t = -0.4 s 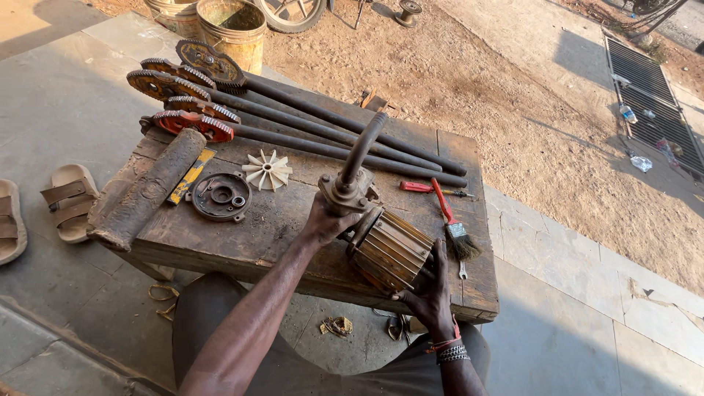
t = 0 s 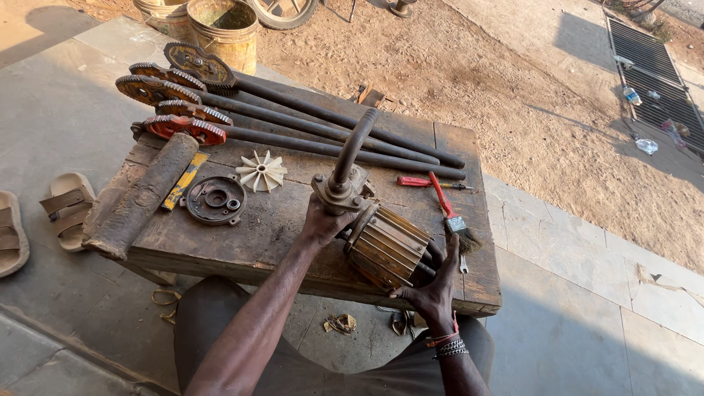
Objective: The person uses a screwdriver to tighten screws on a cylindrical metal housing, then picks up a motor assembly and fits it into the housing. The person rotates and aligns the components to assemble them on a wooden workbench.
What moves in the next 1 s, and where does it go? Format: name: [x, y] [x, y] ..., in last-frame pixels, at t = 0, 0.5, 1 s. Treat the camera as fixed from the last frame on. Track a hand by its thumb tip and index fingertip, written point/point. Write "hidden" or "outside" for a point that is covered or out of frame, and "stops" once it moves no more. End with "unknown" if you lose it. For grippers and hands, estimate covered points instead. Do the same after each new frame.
left hand: [361, 208]/[356, 195] [359, 201]/[336, 182] [370, 199]/[345, 185]
right hand: [393, 297]/[458, 236] [388, 291]/[426, 236] [394, 290]/[438, 248]

